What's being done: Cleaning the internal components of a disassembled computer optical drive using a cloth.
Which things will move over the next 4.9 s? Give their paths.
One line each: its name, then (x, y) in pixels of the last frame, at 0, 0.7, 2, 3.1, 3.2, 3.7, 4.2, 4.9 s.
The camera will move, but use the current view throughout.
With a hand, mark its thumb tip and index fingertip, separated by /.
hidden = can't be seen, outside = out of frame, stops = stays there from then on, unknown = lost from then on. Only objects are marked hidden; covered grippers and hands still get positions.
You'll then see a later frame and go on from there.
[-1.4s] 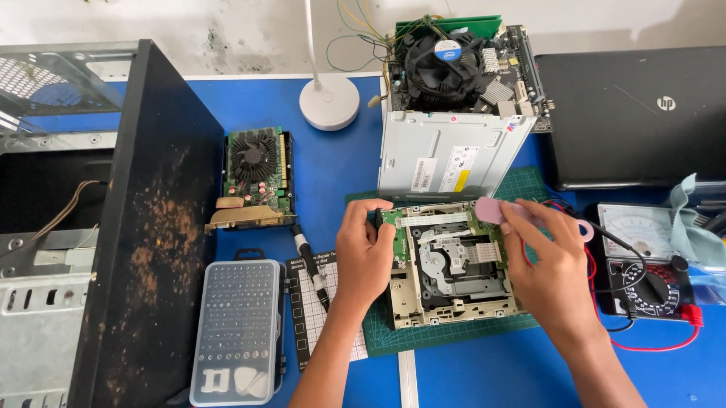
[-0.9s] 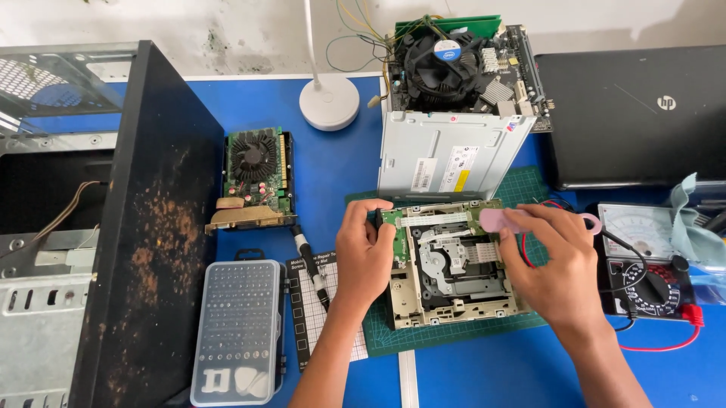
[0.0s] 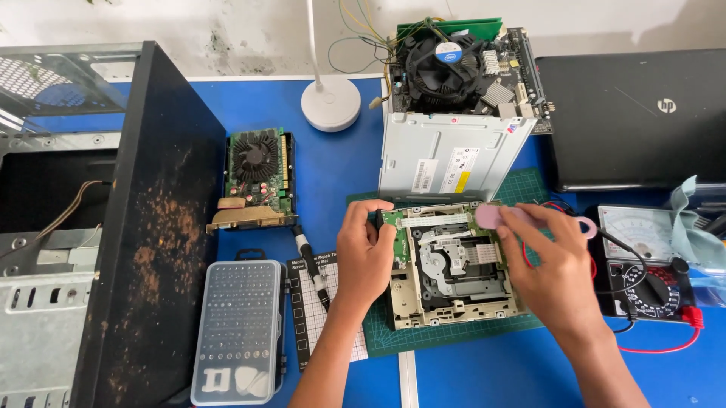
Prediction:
right hand: (505, 230)/(502, 212) (503, 228)/(502, 212) (500, 240)/(507, 226) (499, 242)/(511, 233) (513, 235)/(521, 227) (501, 240)/(511, 233) (505, 234)/(498, 216) (504, 232)/(499, 214)

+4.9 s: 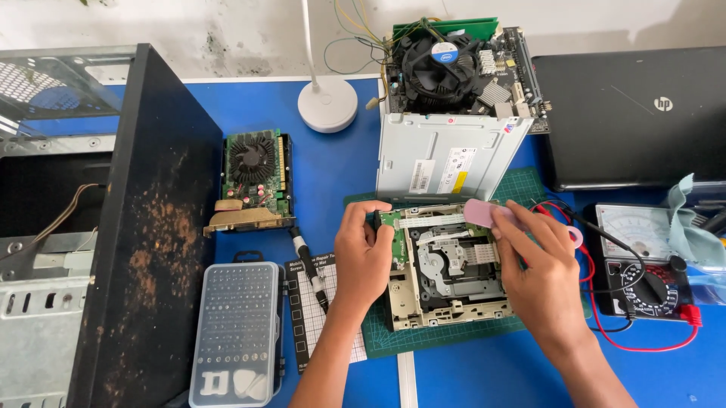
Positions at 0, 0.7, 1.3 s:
right hand: (501, 232)/(496, 213) (503, 229)/(498, 212) (487, 237)/(495, 222)

